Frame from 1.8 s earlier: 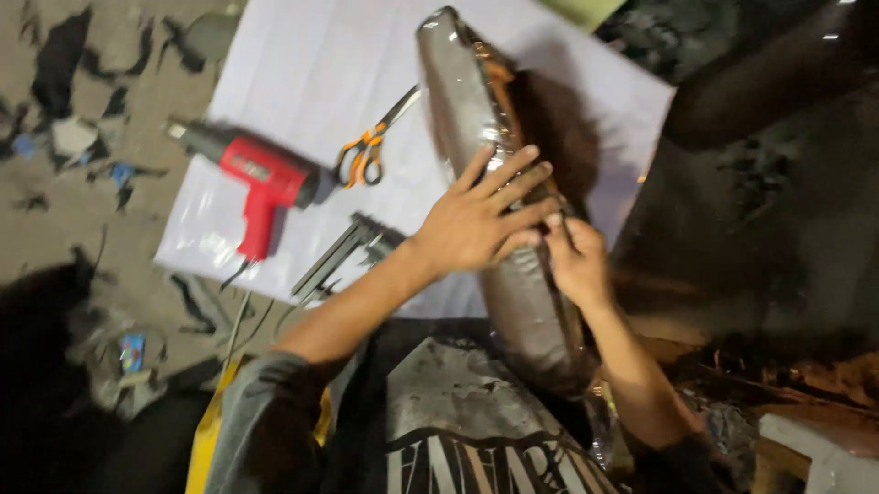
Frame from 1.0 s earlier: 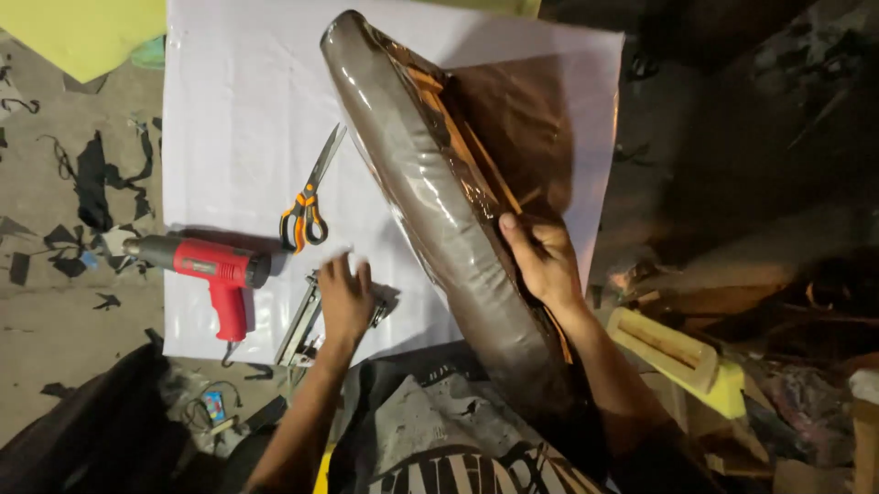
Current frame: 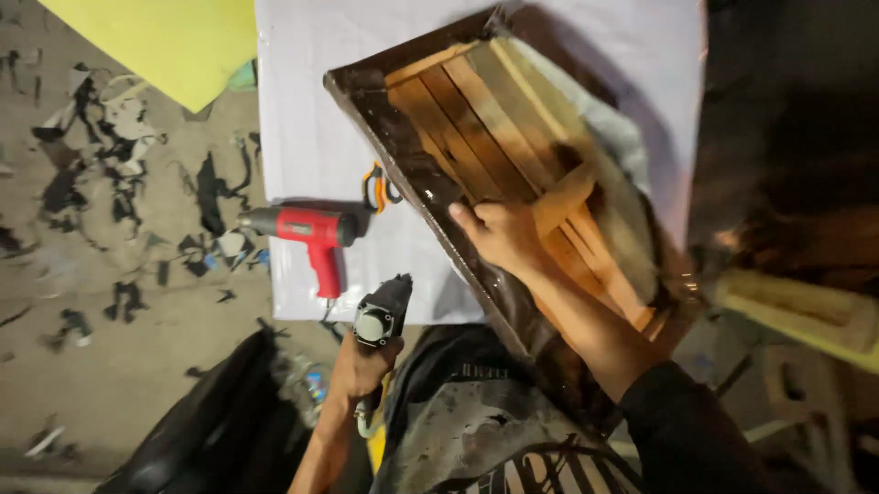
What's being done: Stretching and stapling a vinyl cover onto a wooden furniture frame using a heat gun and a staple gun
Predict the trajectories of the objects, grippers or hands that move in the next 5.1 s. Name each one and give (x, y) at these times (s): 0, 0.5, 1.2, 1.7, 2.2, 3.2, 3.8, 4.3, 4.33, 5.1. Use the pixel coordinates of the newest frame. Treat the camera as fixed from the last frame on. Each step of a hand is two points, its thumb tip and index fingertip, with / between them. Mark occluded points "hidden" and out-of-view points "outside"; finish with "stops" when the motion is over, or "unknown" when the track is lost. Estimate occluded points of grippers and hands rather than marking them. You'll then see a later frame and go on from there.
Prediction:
brown vinyl-covered wooden cushion frame: (519, 192) (532, 195) (535, 191) (531, 191) (516, 204) (594, 166) (616, 166) (614, 185) stops
metal pneumatic staple gun: (380, 322) (380, 257) (404, 280) (359, 237) (393, 289) (440, 314) (440, 314) (440, 314) (440, 314) (401, 287)
left hand: (400, 336)/(394, 337) (390, 280)/(384, 287) (415, 305)/(403, 304) (379, 268)/(373, 267) (417, 308)/(387, 279) (669, 272)/(682, 235) (686, 236)/(676, 227) (772, 437)/(793, 390) (764, 452)/(791, 405) (446, 307)/(403, 284)
right hand: (456, 207)/(484, 230) (445, 246)/(454, 242) (436, 219)/(454, 238) (437, 222)/(456, 232) (495, 344)/(525, 341) (667, 266)/(660, 275) (664, 263)/(662, 285) (681, 259)/(675, 248) (678, 266)/(681, 242) (687, 256)/(676, 249)

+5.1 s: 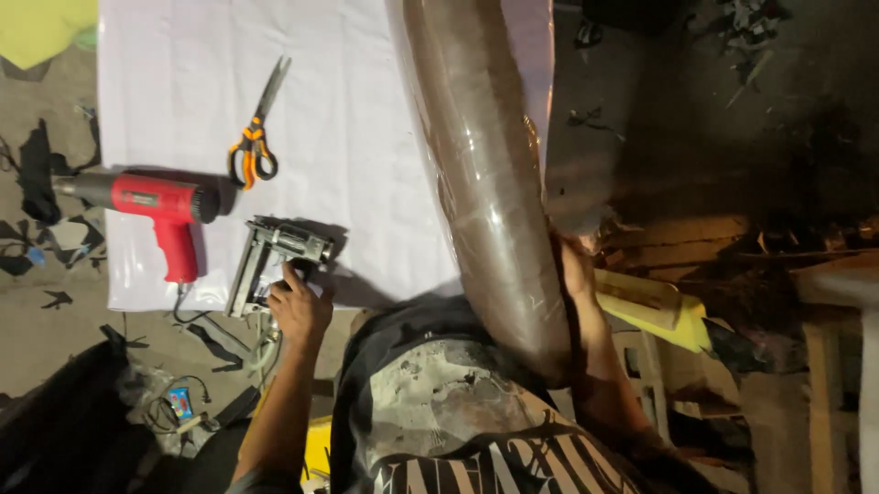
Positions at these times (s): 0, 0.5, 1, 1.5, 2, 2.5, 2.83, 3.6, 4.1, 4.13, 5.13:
brown vinyl-covered wooden cushion frame: (488, 172) (426, 164) (396, 179) (393, 189) (404, 190) (403, 192) (401, 181) (453, 162) (450, 147) (449, 146) (485, 102)
metal pneumatic staple gun: (282, 266) (268, 297) (273, 290) (310, 312) (338, 343) (356, 353) (340, 361) (279, 259) (268, 257) stops
left hand: (333, 288)/(285, 263) (290, 316)/(278, 307) (284, 317)/(272, 330) (311, 341)/(298, 344) (333, 371)/(325, 370) (343, 388)/(342, 359) (330, 392)/(327, 369) (305, 278)/(278, 245) (343, 297)/(327, 268) (369, 297)/(353, 266) (219, 216)/(164, 196)
right hand: (551, 234)/(544, 230) (430, 243)/(429, 255) (362, 267)/(374, 293) (358, 279)/(369, 289) (358, 276)/(380, 290) (374, 297)/(391, 305) (373, 295)/(390, 297) (503, 270)/(531, 277) (519, 278)/(546, 244) (523, 275)/(548, 231) (554, 70)/(576, 92)

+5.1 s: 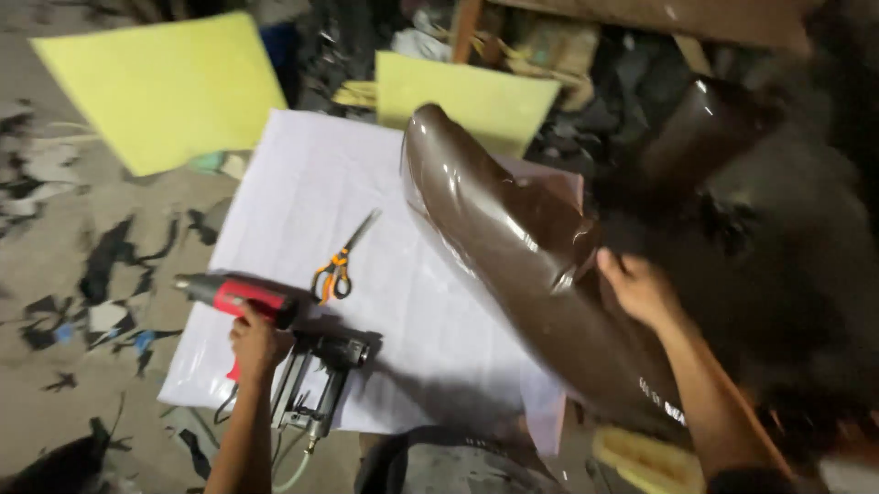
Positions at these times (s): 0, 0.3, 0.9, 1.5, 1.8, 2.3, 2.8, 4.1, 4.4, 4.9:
brown vinyl-covered wooden cushion frame: (536, 268) (548, 241) (564, 250) (541, 253) (543, 262) (546, 246) (575, 262) (552, 280) (539, 297) (531, 310)
red heat gun: (244, 299) (240, 308) (341, 341) (486, 387) (476, 413) outside outside (531, 438) (571, 478) (560, 432)
left hand: (281, 326)/(243, 302) (262, 347)/(225, 335) unknown
right hand: (595, 255)/(608, 270) (634, 258)/(645, 242) (564, 282)/(621, 233) (602, 263)/(619, 244) (601, 275)/(607, 274) (625, 252)/(626, 252) (652, 235)/(636, 233) (614, 265)/(603, 254) (588, 282)/(573, 284) (562, 299)/(576, 311)

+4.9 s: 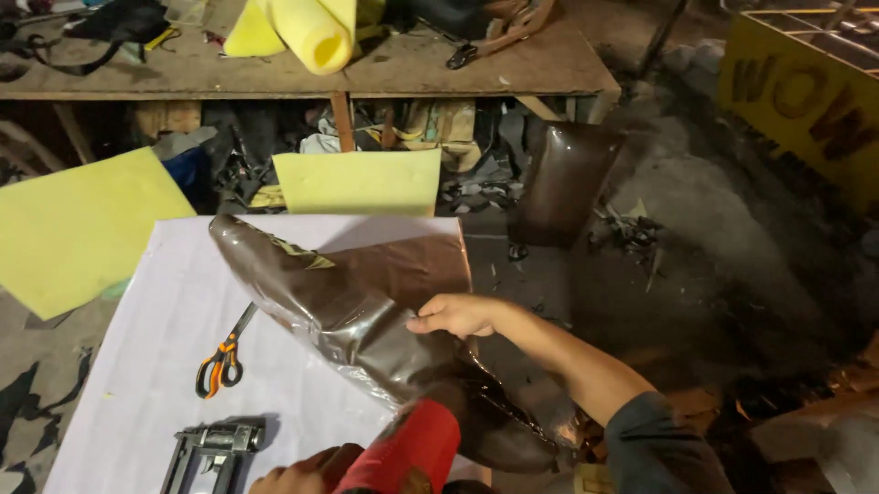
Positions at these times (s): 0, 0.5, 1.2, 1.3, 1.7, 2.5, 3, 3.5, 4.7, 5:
brown vinyl-covered wooden cushion frame: (385, 343) (378, 351) (372, 354) (371, 349) (394, 346) (344, 362) (344, 385) (338, 383) (328, 348) (331, 352)
red heat gun: (405, 453) (335, 442) (270, 493) outside outside outside (155, 475) (141, 446) (156, 400) (143, 389)
left hand: (372, 488)/(359, 469) outside/(298, 446) outside outside outside outside outside/(149, 468) outside (125, 464)/(108, 466) (114, 447)/(105, 442)
right hand: (409, 326)/(430, 335) (422, 334)/(432, 341) (403, 347)/(407, 332) (405, 346)/(413, 324) (434, 331)/(433, 315) (356, 371)/(366, 374) (352, 413)/(344, 379) (351, 420)/(335, 381) (346, 383)/(352, 383) (349, 371)/(355, 370)

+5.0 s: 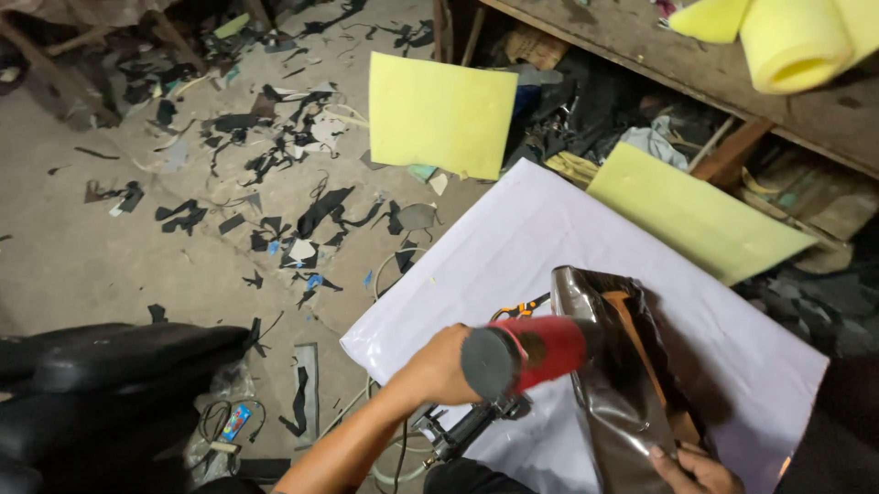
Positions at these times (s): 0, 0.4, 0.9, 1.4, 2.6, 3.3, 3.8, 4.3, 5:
brown vinyl-covered wooden cushion frame: (639, 412) (669, 438) (688, 458) (731, 463) (756, 423) (678, 451) (670, 450) (680, 453) (759, 467)
red heat gun: (533, 353) (536, 317) (513, 333) (529, 354) (560, 276) (570, 312) (604, 368) (584, 389) outside
left hand: (494, 383)/(483, 368) (513, 357)/(506, 337) (493, 375)/(493, 354) (498, 398)/(499, 371) (547, 316)/(535, 313) (543, 349)/(537, 318) (535, 381)/(530, 361) (525, 401)/(513, 385) outside/(577, 484)
right hand: (655, 452)/(650, 448) (712, 447)/(709, 450) (738, 449)/(729, 458) (775, 420)/(762, 428) (834, 402)/(819, 425) (727, 450)/(725, 455) (693, 429)/(694, 441) (705, 430)/(711, 440) (770, 466)/(772, 431)

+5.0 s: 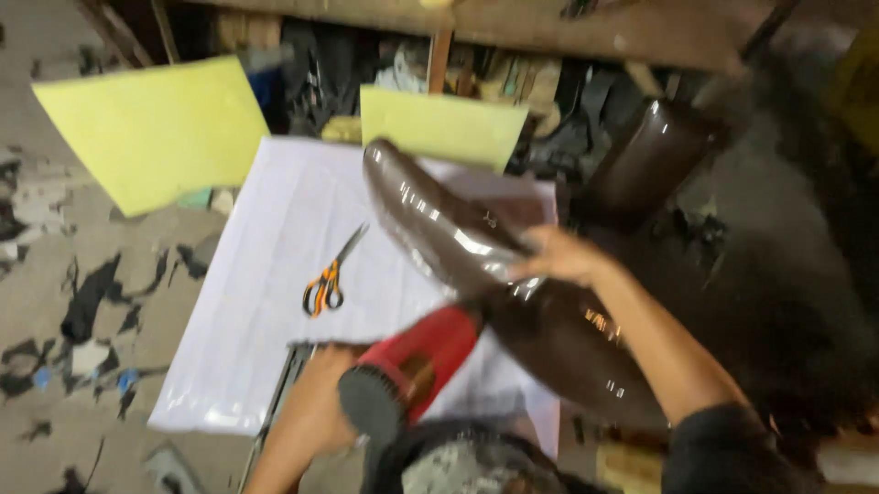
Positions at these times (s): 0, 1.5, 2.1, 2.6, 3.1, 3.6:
brown vinyl-covered wooden cushion frame: (508, 281) (528, 282) (516, 277) (520, 271) (534, 276) (535, 290)
red heat gun: (416, 360) (573, 397) (608, 457) (578, 475) (479, 376) (333, 284)
left hand: (373, 403)/(376, 378) (540, 454)/(541, 407) (558, 476)/(575, 457) outside/(540, 486) (460, 432)/(444, 425) (354, 334)/(341, 321)
right hand: (508, 276)/(509, 252) (531, 231)/(522, 229) (527, 228)/(535, 245) (537, 223)/(538, 228) (539, 223)/(553, 223) (542, 224)/(544, 241)

